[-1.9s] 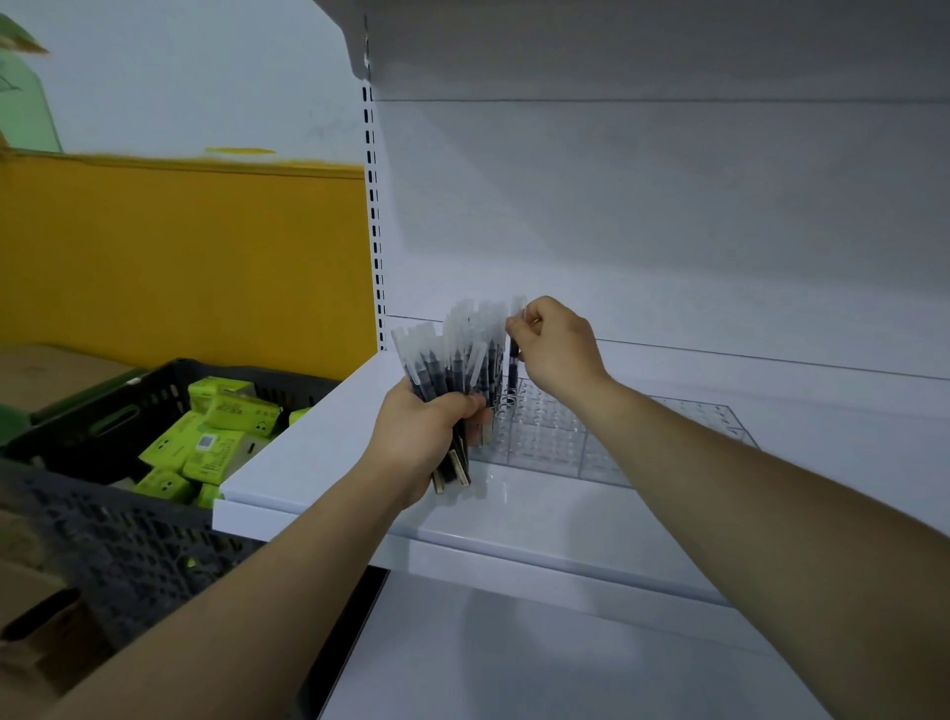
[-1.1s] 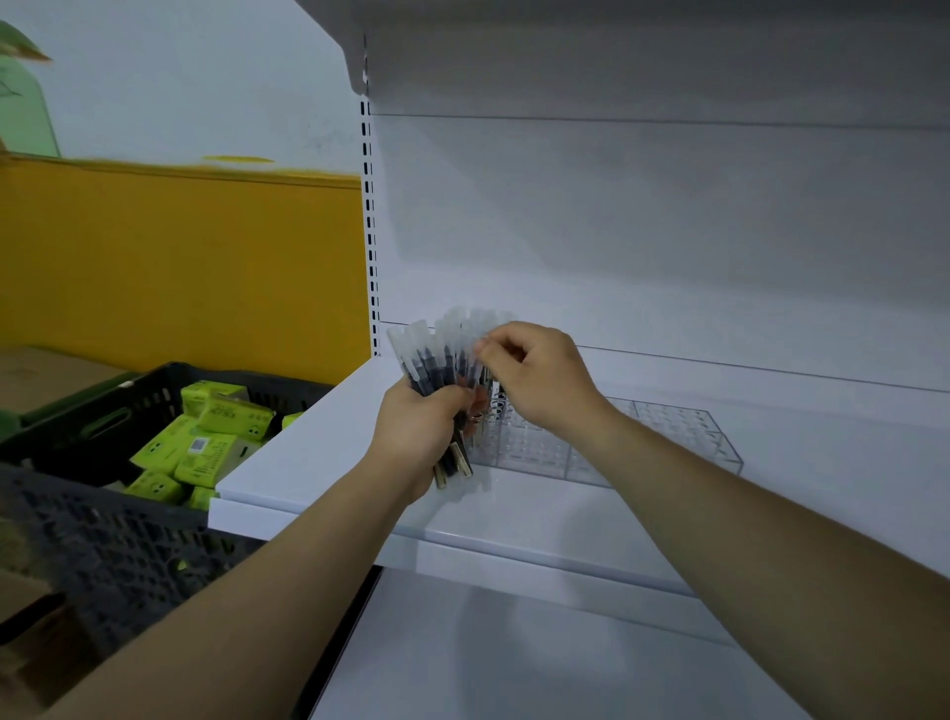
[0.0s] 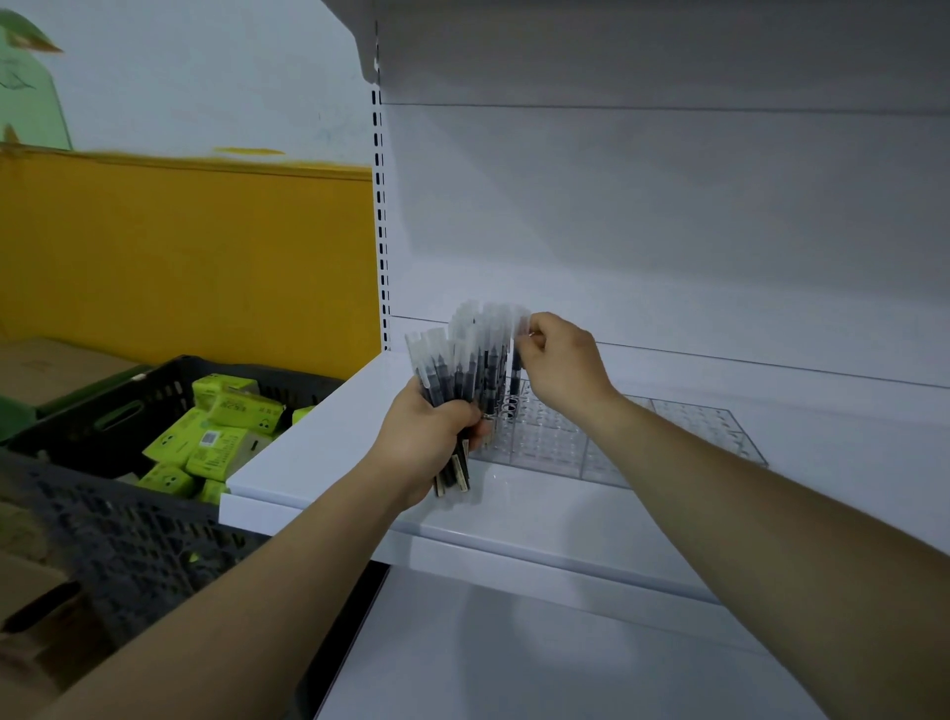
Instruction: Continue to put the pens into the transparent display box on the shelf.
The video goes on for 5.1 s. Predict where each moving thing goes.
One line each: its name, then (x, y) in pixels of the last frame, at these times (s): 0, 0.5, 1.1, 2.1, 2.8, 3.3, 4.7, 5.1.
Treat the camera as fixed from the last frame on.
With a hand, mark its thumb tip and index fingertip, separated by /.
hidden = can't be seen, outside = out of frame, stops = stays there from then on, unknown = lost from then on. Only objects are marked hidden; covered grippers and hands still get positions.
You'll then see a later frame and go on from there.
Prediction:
bunch of black pens: (445, 395) (460, 395) (438, 394) (446, 394) (427, 392) (433, 397) (454, 397) (418, 399)
black pen with clear cap: hidden (489, 391) (530, 344) (513, 379) hidden hidden hidden hidden
black pen with clear cap: hidden hidden hidden hidden hidden hidden (487, 392) (529, 348)
left hand: (470, 410)/(482, 392) (492, 406)/(496, 386) (467, 411)/(481, 404) (475, 399)/(480, 381) (452, 401)/(454, 393) (454, 401)/(465, 394) (485, 391)/(494, 377) (440, 400)/(447, 393)
right hand: (522, 331)/(522, 344) (490, 337)/(489, 359) (541, 289)/(541, 302) (504, 340)/(515, 351) (555, 290)/(555, 304) (532, 297)/(533, 309) (490, 344)/(497, 374) (544, 295)/(538, 312)

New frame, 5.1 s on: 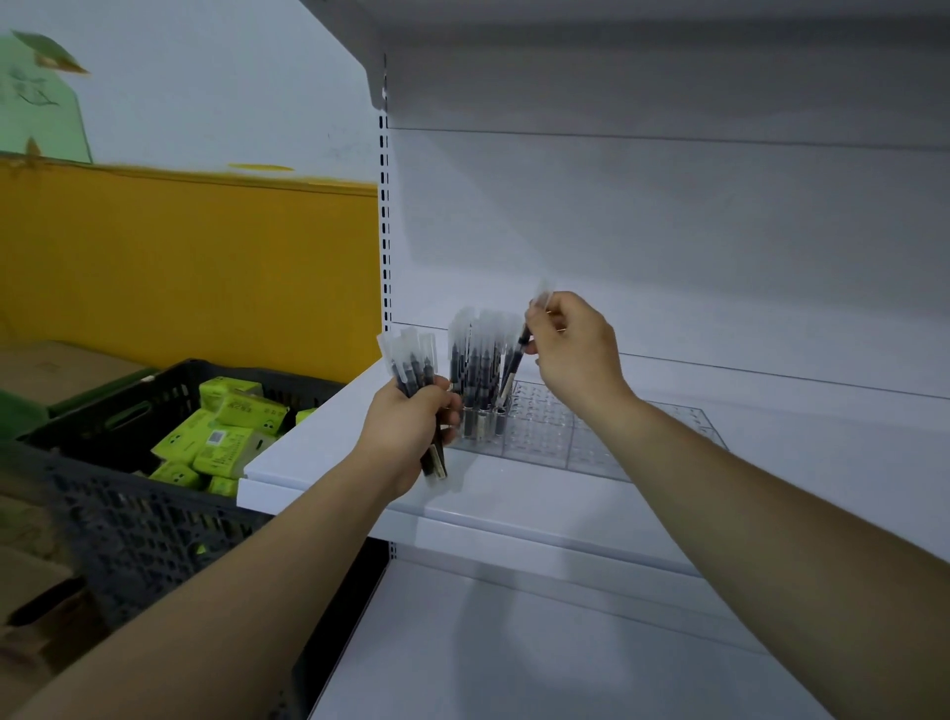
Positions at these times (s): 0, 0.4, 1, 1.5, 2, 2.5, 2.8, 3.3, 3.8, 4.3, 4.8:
bunch of black pens: (420, 393) (425, 393) (430, 393) (454, 387) (470, 401) (464, 396) (459, 394) (466, 391) (462, 393) (459, 393) (467, 390)
black pen with clear cap: (520, 349) (507, 371) (503, 383) hidden hidden hidden hidden hidden hidden hidden hidden
black pen with clear cap: hidden hidden hidden (556, 343) (544, 338) (527, 363) (529, 359) (529, 359) (529, 359) hidden hidden
black pen with clear cap: hidden hidden hidden hidden hidden hidden hidden (548, 347) (539, 345) (523, 368) (524, 367)
left hand: (440, 395)/(446, 388) (458, 393)/(458, 390) (456, 386)/(453, 395) (478, 377)/(481, 388) (486, 404)/(496, 396) (482, 384)/(497, 379) (480, 379)/(493, 381) (488, 370)/(502, 372) (482, 383)/(507, 382) (474, 381)/(489, 378) (479, 379)/(488, 379)
right hand: (533, 302)/(528, 317) (512, 328)/(507, 337) (504, 346)/(517, 350) (561, 301)/(568, 319) (550, 310)/(552, 311) (525, 332)/(528, 340) (546, 323)/(542, 327) (562, 291)/(560, 304) (551, 298)/(551, 306) (523, 336)/(529, 348) (532, 325)/(527, 340)

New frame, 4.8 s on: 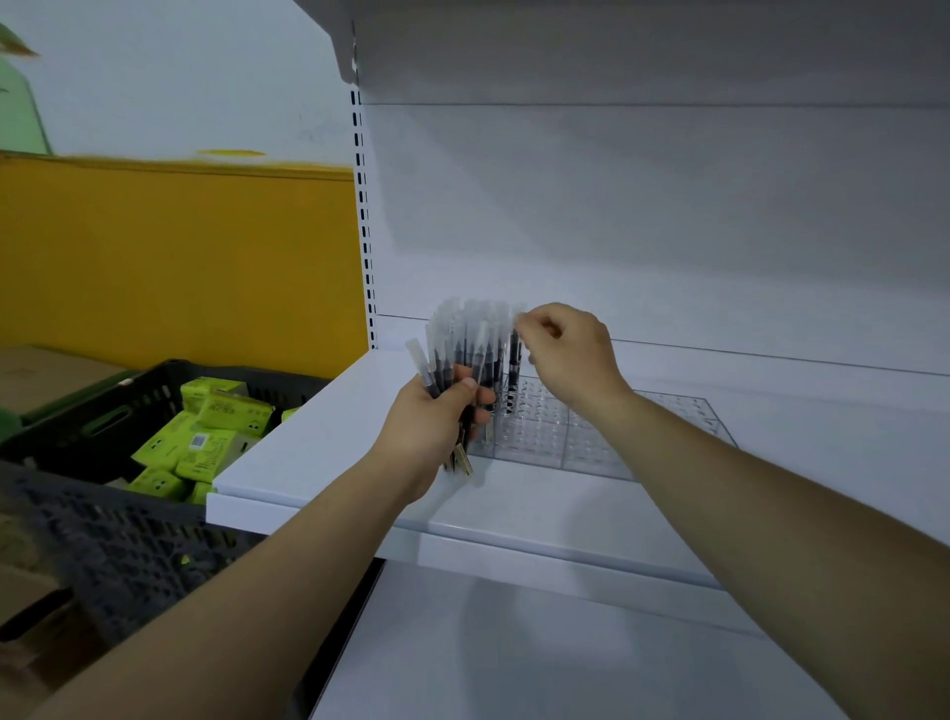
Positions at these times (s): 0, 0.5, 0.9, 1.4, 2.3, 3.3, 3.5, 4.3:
bunch of black pens: (451, 389) (440, 384) (429, 387) (442, 391) (431, 393) (451, 395) (448, 394) hidden
black pen with clear cap: hidden (529, 340) (526, 342) (515, 362) hidden hidden hidden hidden
black pen with clear cap: hidden hidden hidden hidden (535, 335) (511, 370) (511, 370) hidden
left hand: (464, 376)/(474, 377) (457, 366)/(473, 367) (447, 386)/(453, 390) (456, 369)/(475, 363) (458, 371)/(468, 385) (460, 376)/(474, 370) (460, 392)/(476, 372) (447, 376)/(460, 356)
right hand: (520, 316)/(515, 332) (552, 278)/(548, 294) (535, 292)/(531, 310) (517, 327)/(522, 350) (548, 275)/(550, 285) (507, 338)/(514, 344) (513, 329)/(525, 329) (541, 281)/(552, 294)

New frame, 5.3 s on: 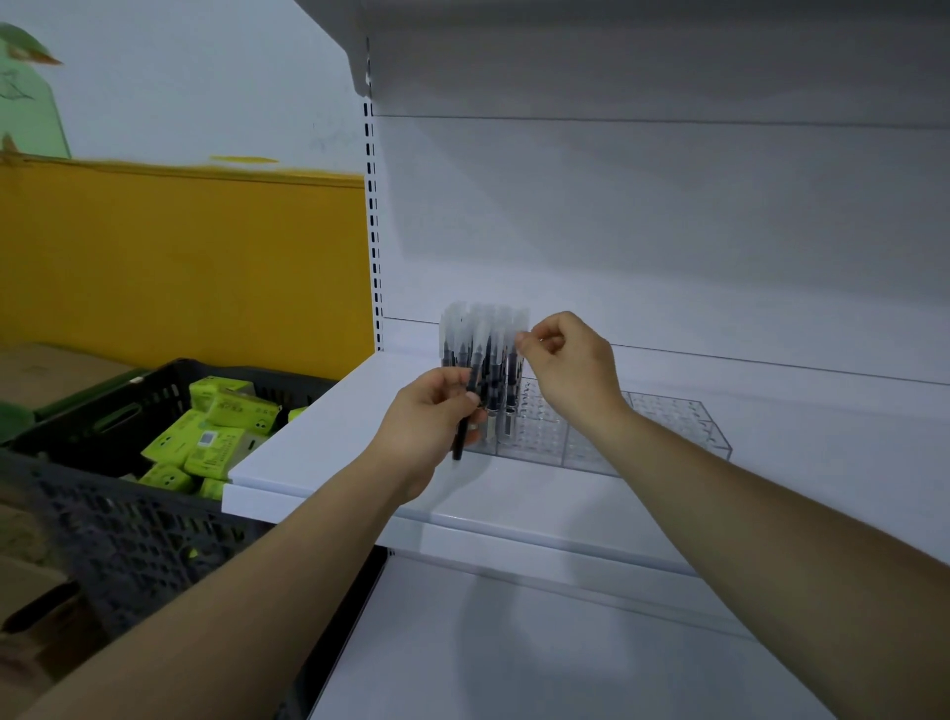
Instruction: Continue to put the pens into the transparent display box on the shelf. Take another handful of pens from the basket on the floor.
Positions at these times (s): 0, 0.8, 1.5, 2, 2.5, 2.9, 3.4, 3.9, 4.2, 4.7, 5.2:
black pen with clear cap: (469, 395) (526, 352) (511, 377) (508, 386) hidden hidden hidden hidden hidden hidden hidden
left hand: (468, 395)/(485, 378) (472, 487)/(456, 462) (463, 495)/(455, 459) (460, 490)/(449, 456) (289, 682)/(246, 620) outside outside outside outside outside outside
right hand: (519, 328)/(529, 339) (533, 301)/(536, 311) (507, 335)/(513, 345) (501, 354)/(518, 363) (292, 534)/(322, 474) outside outside outside outside outside outside

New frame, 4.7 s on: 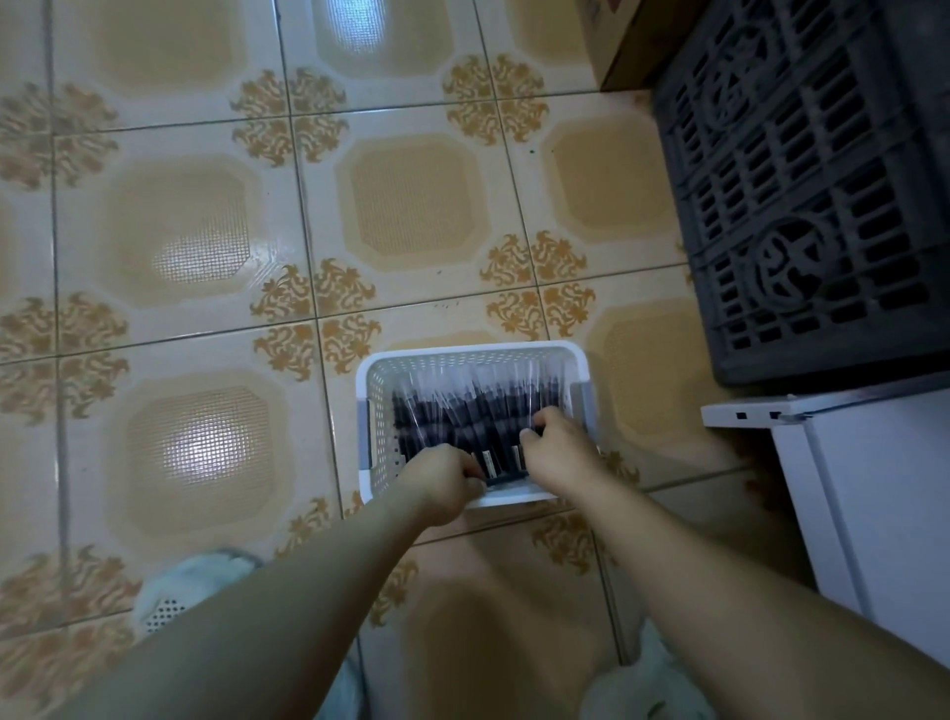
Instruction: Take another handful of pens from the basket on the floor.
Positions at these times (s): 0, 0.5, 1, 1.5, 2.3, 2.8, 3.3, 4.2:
black pen with clear cap: (503, 478) (489, 412) hidden hidden hidden hidden hidden hidden
handful of black pens: (475, 422) (475, 422) (468, 422) (470, 422) (469, 422) (472, 416) (477, 413) (815, 364)
left hand: (481, 477)/(481, 480) (461, 446)/(464, 447) (460, 430)/(389, 400) (473, 419)/(404, 410) (479, 427)/(455, 407) (476, 425)/(477, 405) (478, 414)/(484, 395) outside
right hand: (527, 422)/(531, 417) (500, 385)/(522, 373) (494, 403)/(521, 374) (490, 409)/(524, 370) (479, 400)/(497, 380) (475, 400)/(482, 388) (477, 386)/(472, 383) outside/(804, 236)

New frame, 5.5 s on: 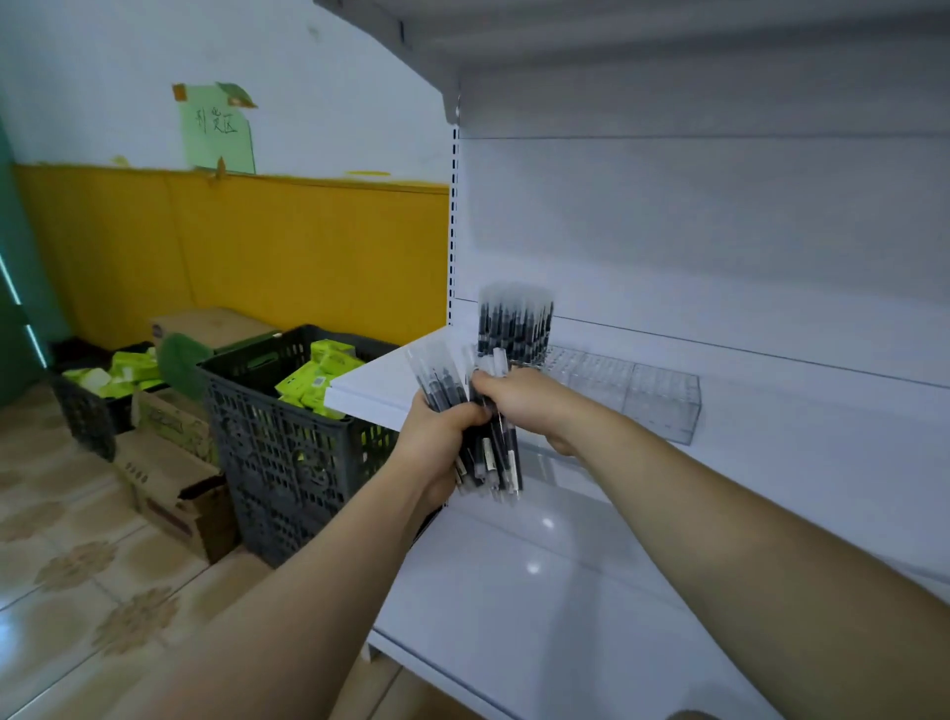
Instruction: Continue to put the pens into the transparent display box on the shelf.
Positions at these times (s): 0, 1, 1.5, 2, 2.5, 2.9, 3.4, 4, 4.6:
handful of black pens: (471, 417) (482, 373) (501, 350) (475, 352) (470, 344) (471, 343) (481, 343) (482, 349) (487, 350)
black pen with clear cap: hidden (522, 364) (549, 348) (524, 354) (584, 299) (569, 302) (559, 319) (555, 329) (554, 330)
left hand: (484, 418)/(479, 385) (496, 380)/(499, 341) (518, 357)/(528, 321) (494, 356)/(503, 327) (489, 343)/(488, 325) (488, 343)/(486, 325) (497, 349)/(494, 327) (497, 356)/(492, 333) (510, 356)/(496, 329)
right hand: (471, 370)/(475, 398) (487, 341)/(492, 351) (522, 333)/(524, 331) (495, 334)/(493, 332) (586, 292)/(593, 271) (573, 291)/(577, 279) (564, 306)/(561, 301) (556, 315)/(554, 313) (564, 304)/(572, 297)

